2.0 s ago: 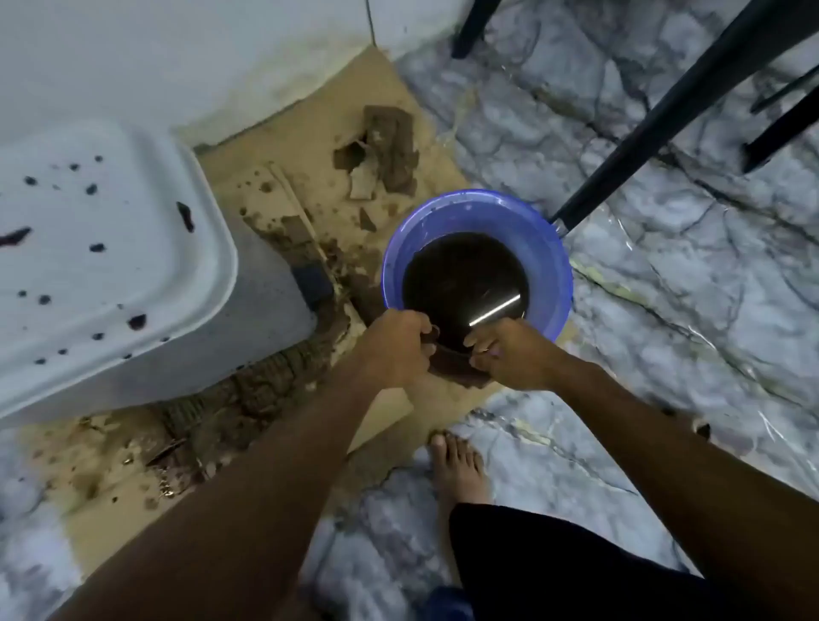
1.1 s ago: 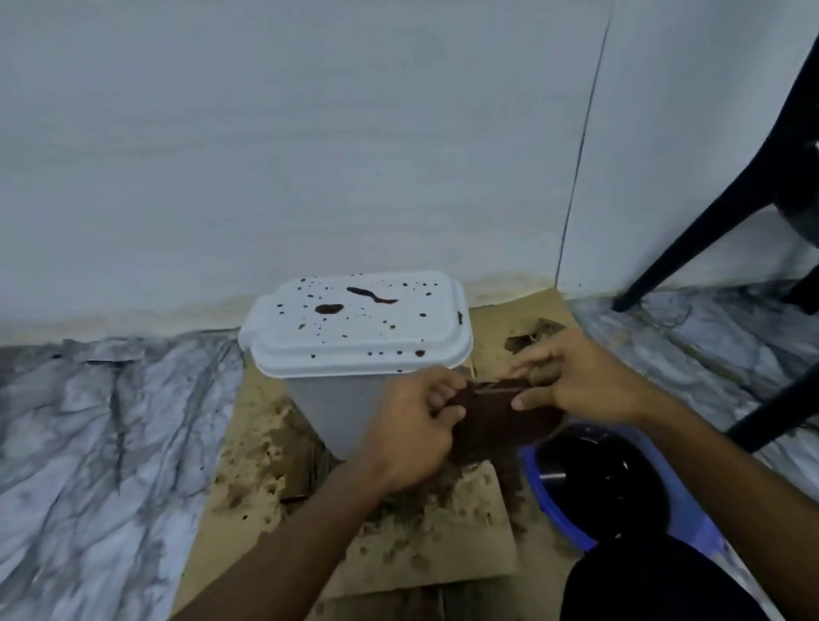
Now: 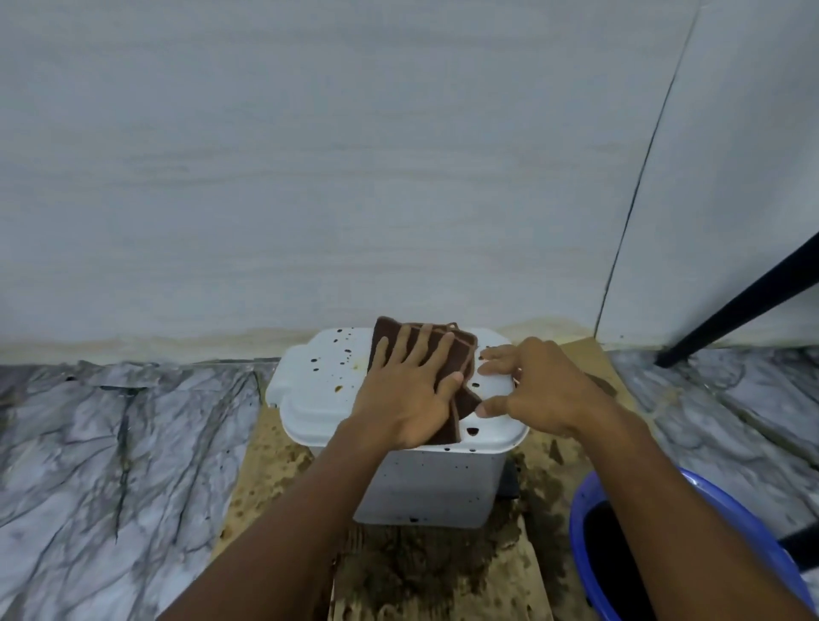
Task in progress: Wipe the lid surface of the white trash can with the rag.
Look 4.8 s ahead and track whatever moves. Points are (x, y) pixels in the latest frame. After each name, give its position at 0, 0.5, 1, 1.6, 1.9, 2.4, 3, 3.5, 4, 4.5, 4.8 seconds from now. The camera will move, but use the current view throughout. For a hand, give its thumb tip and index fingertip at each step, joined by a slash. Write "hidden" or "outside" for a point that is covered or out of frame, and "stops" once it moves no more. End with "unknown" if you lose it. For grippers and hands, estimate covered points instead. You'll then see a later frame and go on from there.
brown rag: (424, 376) (408, 369) (384, 368) (368, 368) (415, 389) (410, 378) (409, 373) (386, 362) (340, 375) (349, 395) (412, 370)
left hand: (454, 368)/(448, 325) (445, 354)/(427, 317) (413, 349)/(392, 315) (395, 348)/(378, 315) (442, 382)/(433, 336) (444, 362)/(430, 322) (441, 351)/(425, 317) (415, 337)/(399, 310) (361, 350)/(347, 319) (371, 374)/(360, 336) (435, 349)/(419, 315)

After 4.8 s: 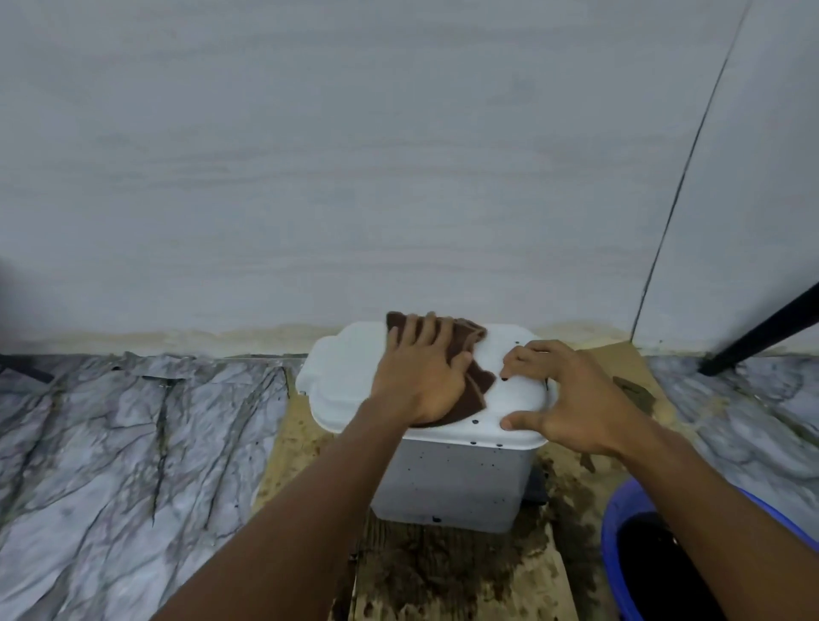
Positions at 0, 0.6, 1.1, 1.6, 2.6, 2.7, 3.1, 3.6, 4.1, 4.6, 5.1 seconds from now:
brown rag: (438, 366) (460, 394) (461, 394) (459, 396) (485, 399) (476, 399) (471, 398) (451, 395) (438, 402) (424, 399) (444, 402)
left hand: (462, 346)/(446, 311) (493, 405)/(478, 351) (502, 409)/(472, 346) (505, 409)/(474, 342) (535, 411)/(498, 345) (516, 413)/(489, 347) (521, 410)/(486, 343) (500, 407)/(468, 340) (478, 432)/(449, 357) (464, 430)/(433, 356) (480, 414)/(453, 351)
right hand: (496, 424)/(494, 371) (501, 420)/(498, 372) (506, 423)/(497, 368) (517, 416)/(501, 369) (532, 402)/(511, 366) (527, 404)/(506, 367) stops

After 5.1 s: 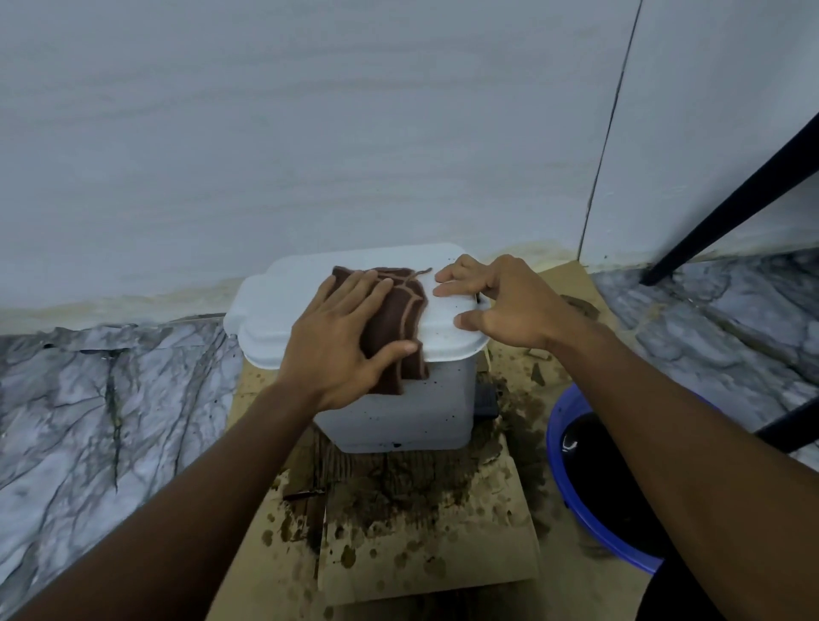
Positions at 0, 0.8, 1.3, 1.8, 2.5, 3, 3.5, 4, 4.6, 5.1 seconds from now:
brown rag: (377, 328) (392, 321) (413, 320) (367, 325) (303, 329) (278, 329) (347, 324) (407, 316) (343, 304) (292, 306)
left hand: (412, 335)/(384, 276) (437, 324)/(412, 263) (461, 324)/(422, 270) (412, 329)/(381, 274) (343, 329)/(325, 279) (291, 337)/(289, 288) (371, 334)/(364, 281) (448, 324)/(427, 265) (378, 276)/(350, 244) (318, 278)/(300, 249)
right hand: (459, 321)/(435, 286) (459, 321)/(440, 277) (469, 330)/(455, 286) (452, 327)/(449, 292) (450, 328)/(445, 292) (447, 327)/(444, 295) (450, 328)/(449, 300) (454, 323)/(451, 299) (449, 327)/(448, 297) (445, 327)/(441, 288)

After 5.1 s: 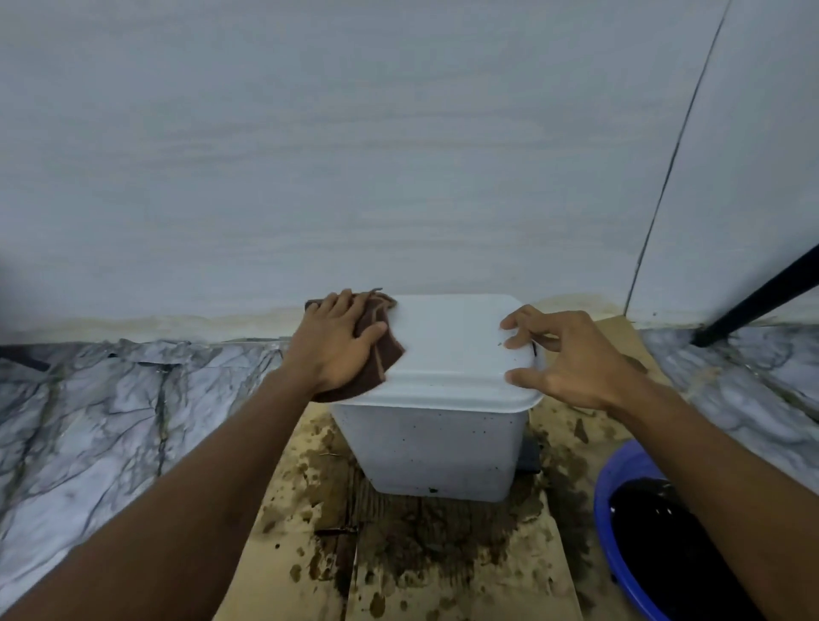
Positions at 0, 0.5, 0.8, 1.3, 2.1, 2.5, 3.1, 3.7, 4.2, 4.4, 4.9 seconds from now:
brown rag: (354, 343) (392, 366) (376, 349) (348, 353) (348, 356) (407, 371) (428, 371) (435, 367) (394, 362) (457, 363) (450, 370)
left hand: (384, 319)/(365, 290) (417, 357)/(414, 312) (405, 328)/(391, 294) (366, 326)/(347, 300) (363, 333)/(342, 304) (422, 378)/(423, 327) (452, 377)/(444, 321) (469, 372)/(453, 313) (432, 369)/(411, 314) (502, 372)/(471, 312) (498, 398)/(460, 330)
right hand: (505, 378)/(504, 340) (505, 381)/(501, 339) (492, 384)/(502, 336) (486, 381)/(498, 337) (487, 385)/(501, 340) (491, 386)/(505, 343) (491, 384)/(504, 346) (491, 382)/(504, 344) (492, 381)/(502, 336) (504, 372)/(502, 334) (523, 360)/(520, 355)

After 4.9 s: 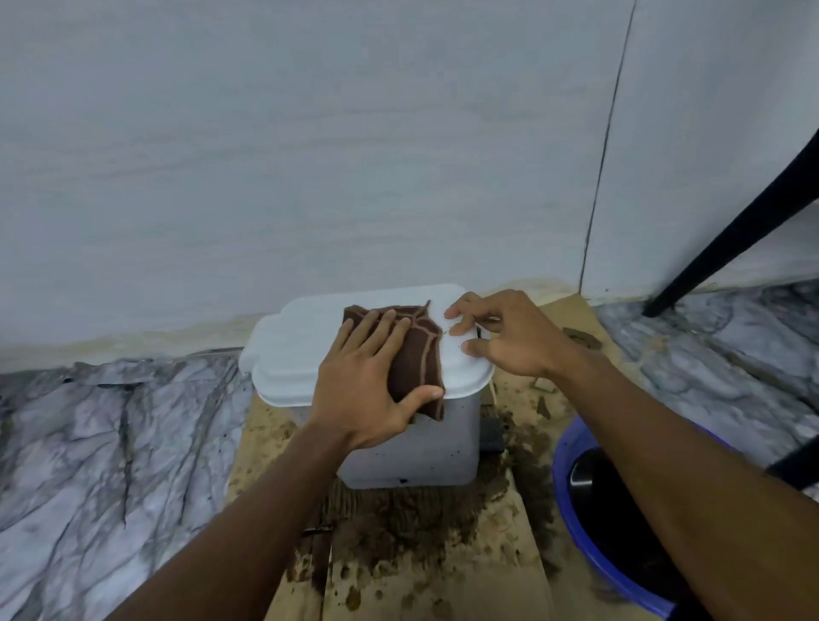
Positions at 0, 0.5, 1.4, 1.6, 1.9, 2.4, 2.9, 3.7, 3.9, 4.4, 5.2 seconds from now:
brown rag: (394, 361) (386, 367) (357, 367) (350, 368) (318, 371) (312, 370) (306, 371) (315, 384) (327, 386) (405, 378) (383, 402)
white trash can with lid: (385, 385) (385, 384) (375, 391) (371, 391) (376, 387) (375, 386) (377, 384) (355, 405) (357, 405) (368, 402) (370, 405)
left hand: (439, 383)/(403, 322) (417, 394)/(395, 325) (385, 368)/(368, 327) (379, 370)/(357, 328) (347, 370)/(320, 322) (331, 382)/(305, 318) (327, 386)/(298, 315) (344, 392)/(310, 324) (348, 371)/(310, 319) (434, 350)/(425, 301) (393, 382)/(401, 338)
right hand: (463, 344)/(458, 340) (469, 343)/(455, 341) (416, 342)/(417, 327) (423, 375)/(419, 325) (460, 381)/(465, 303) (470, 391)/(441, 323) (467, 379)/(435, 320) (420, 433)/(410, 351) (407, 380)/(408, 311) (431, 397)/(435, 302) (431, 400)/(438, 304)

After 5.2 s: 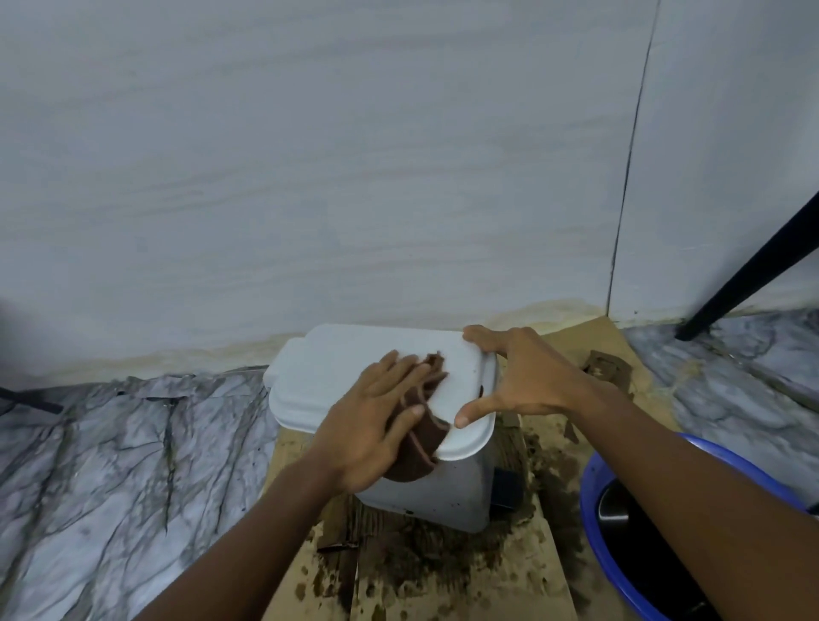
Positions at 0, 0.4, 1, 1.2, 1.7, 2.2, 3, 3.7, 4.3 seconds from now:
brown rag: (409, 420) (433, 398) (352, 404) (363, 397) (367, 375) (374, 368) (373, 355) (353, 413) (363, 412)
white trash can with lid: (397, 423) (398, 420) (392, 416) (391, 414) (408, 399) (409, 402) (401, 388) (394, 411) (393, 411)
left hand: (419, 400)/(427, 359) (460, 368)/(453, 328) (366, 380)/(321, 366) (391, 373)/(339, 357) (394, 354)/(352, 330) (397, 367)/(385, 326) (394, 355)/(383, 318) (362, 433)/(366, 379) (381, 425)/(376, 371)
right hand: (454, 419)/(462, 327) (456, 418)/(460, 327) (422, 365)/(426, 323) (421, 375)/(417, 323) (430, 391)/(422, 337) (403, 411)/(419, 344) (417, 401)/(427, 344) (421, 418)/(412, 368) (423, 420)/(414, 371)

